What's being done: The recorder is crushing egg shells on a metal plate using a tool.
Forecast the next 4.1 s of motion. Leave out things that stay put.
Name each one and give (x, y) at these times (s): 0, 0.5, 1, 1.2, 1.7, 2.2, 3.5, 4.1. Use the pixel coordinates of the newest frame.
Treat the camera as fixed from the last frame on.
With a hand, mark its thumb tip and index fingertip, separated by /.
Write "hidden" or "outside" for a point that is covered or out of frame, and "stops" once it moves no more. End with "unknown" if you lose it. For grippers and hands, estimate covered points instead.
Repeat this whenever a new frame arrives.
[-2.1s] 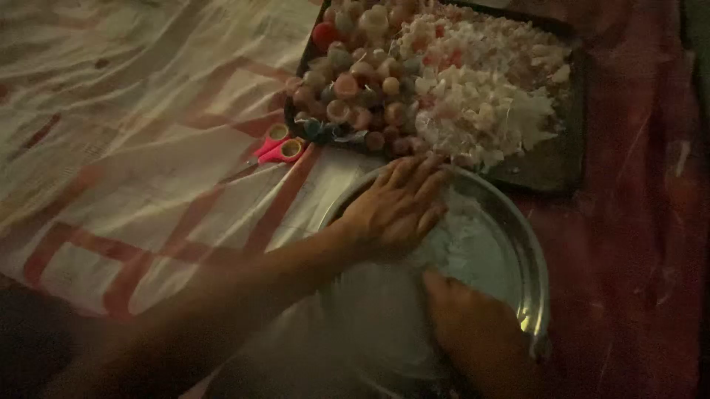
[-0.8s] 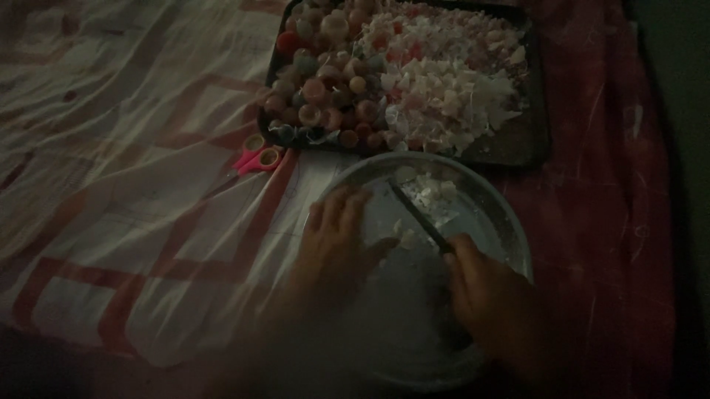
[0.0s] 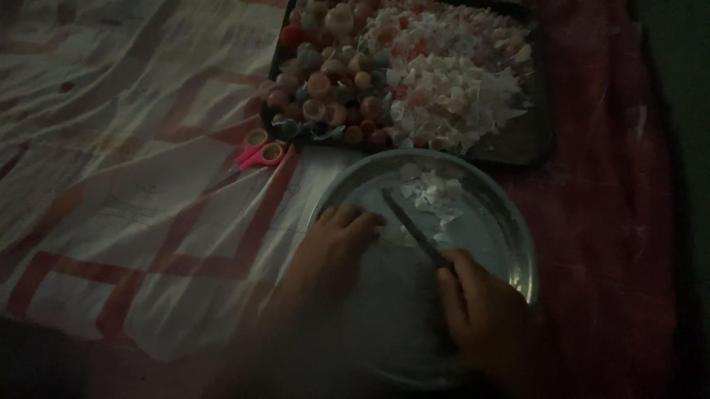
kitchen knife: (419, 235) (421, 239) (411, 241) (410, 237) (389, 232) (392, 239) (383, 244) hidden
left hand: (373, 238)/(384, 226) (381, 245)/(385, 234) (382, 240)/(370, 227) (372, 247)/(377, 240) (383, 238)/(380, 229) (418, 163)/(421, 139) (406, 178)/(408, 147) (400, 186)/(407, 153)
right hand: (443, 270)/(437, 257) (441, 272)/(439, 265) (433, 278)/(431, 263) (427, 272)/(431, 261) (422, 268)/(417, 243) (407, 275)/(409, 256) (408, 270)/(402, 251) (409, 265)/(403, 240)

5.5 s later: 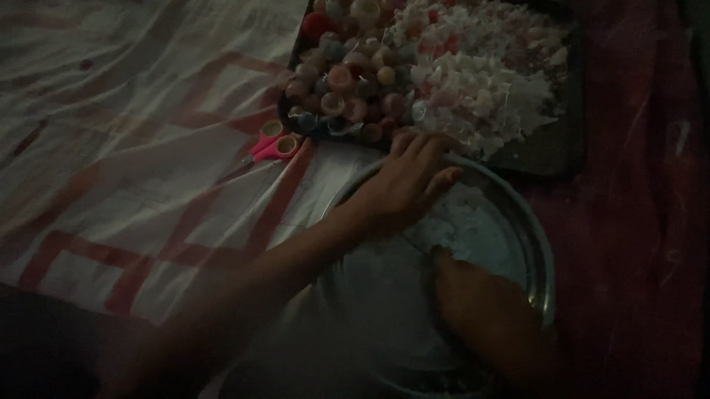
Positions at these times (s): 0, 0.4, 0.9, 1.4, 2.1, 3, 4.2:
kitchen knife: (416, 244) (418, 242) (420, 239) (423, 246) (426, 256) (442, 252) hidden
left hand: (455, 173)/(458, 146) (463, 188)/(460, 149) (448, 164)/(461, 145) (365, 197)/(382, 175) (348, 222)/(358, 194) (308, 92)/(312, 72) (372, 14)/outside
right hand: (441, 279)/(443, 267) (437, 275)/(447, 285) (443, 277)/(448, 266) (465, 271)/(462, 270) (473, 274)/(478, 284) (468, 281)/(472, 267) unknown

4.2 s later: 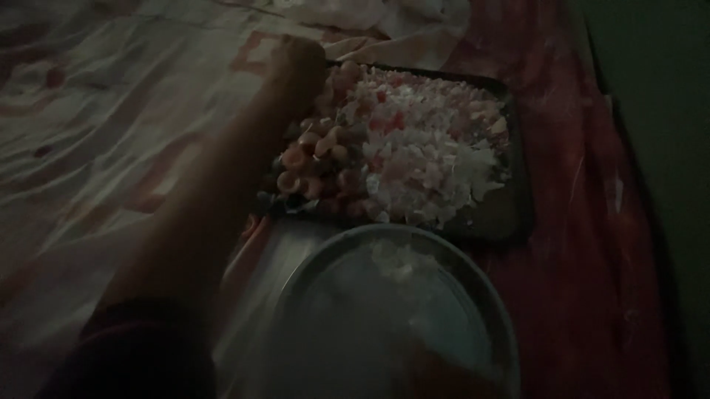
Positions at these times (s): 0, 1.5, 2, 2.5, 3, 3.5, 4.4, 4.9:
kitchen knife: hidden hidden (411, 284) (405, 340) (362, 342) (340, 354) (347, 370) (354, 370)
left hand: (312, 87)/(304, 69) (315, 75)/(318, 42) (347, 301)/(348, 269) (358, 369)/(360, 336) (343, 361)/(339, 350) (341, 375)/(321, 370) (395, 307)/(386, 250) (395, 313)/(385, 252)

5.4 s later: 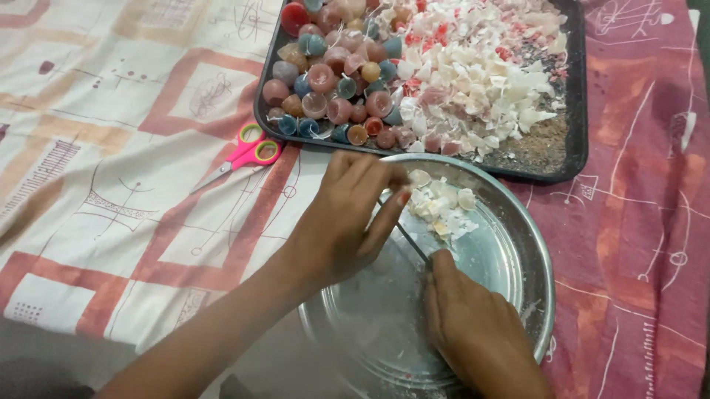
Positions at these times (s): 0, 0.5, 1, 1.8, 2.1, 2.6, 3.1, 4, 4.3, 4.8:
kitchen knife: (410, 241) (391, 249) (394, 258) (403, 268) (401, 262) (406, 249) (400, 259) (397, 259) (398, 258) (402, 256)
left hand: (402, 199)/(400, 177) (382, 291)/(381, 273) (382, 289)/(386, 275) (439, 207)/(426, 135) (439, 206)/(432, 144) (380, 282)/(383, 239) (390, 271)/(373, 262) (367, 237)/(369, 239) (363, 237)/(371, 233) (390, 276)/(378, 264)
right hand: (429, 289)/(440, 271) (422, 307)/(412, 252) (424, 308)/(425, 280) (421, 309)/(425, 279) (420, 302)/(426, 278) (428, 297)/(434, 280) (423, 302)/(432, 291) (427, 304)/(424, 275) (422, 302)/(425, 279) (428, 306)/(433, 288)

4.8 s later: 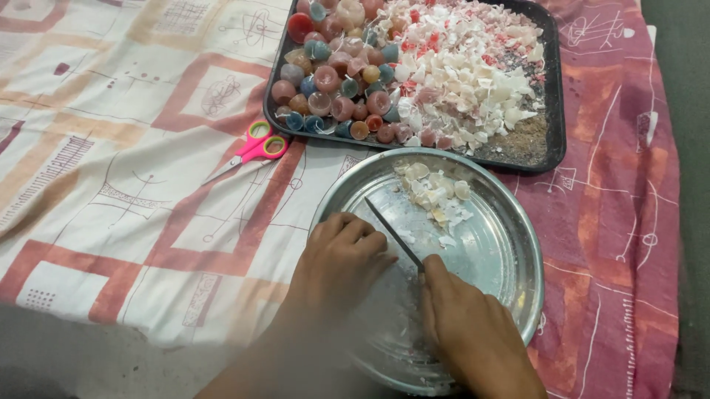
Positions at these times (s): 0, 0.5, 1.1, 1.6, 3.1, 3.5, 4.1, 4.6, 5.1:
left hand: (392, 261)/(381, 250) (397, 253)/(381, 249) (396, 252)/(380, 249) (407, 250)/(389, 191) (397, 255)/(391, 241) (397, 254)/(391, 250) (394, 262)/(399, 252) (397, 252)/(391, 242) (396, 253)/(390, 248)

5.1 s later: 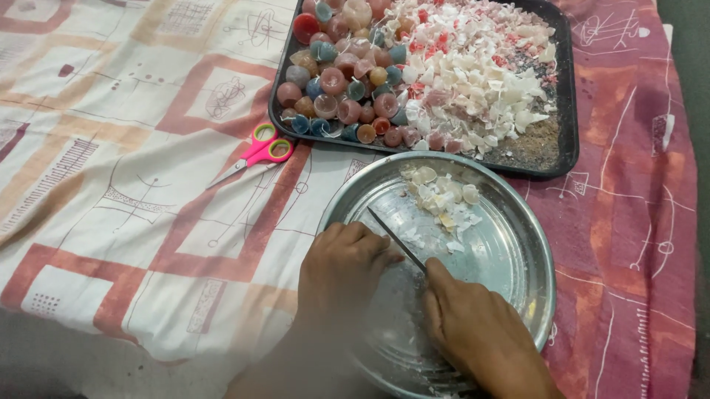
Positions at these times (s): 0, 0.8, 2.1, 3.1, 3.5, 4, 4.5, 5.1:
kitchen knife: (404, 247) (407, 245) (414, 233) (392, 239) (392, 235) (405, 250) (397, 247) (402, 252)
small pale wax shell: (377, 256) (381, 255) (394, 250) (387, 250) hidden hidden hidden hidden
right hand: (432, 293)/(434, 277) (428, 285)/(435, 273) (429, 276)/(439, 272) (422, 289)/(425, 261) (425, 295)/(428, 275) (430, 291)/(440, 291) (427, 296)/(425, 259) (430, 296)/(435, 285)

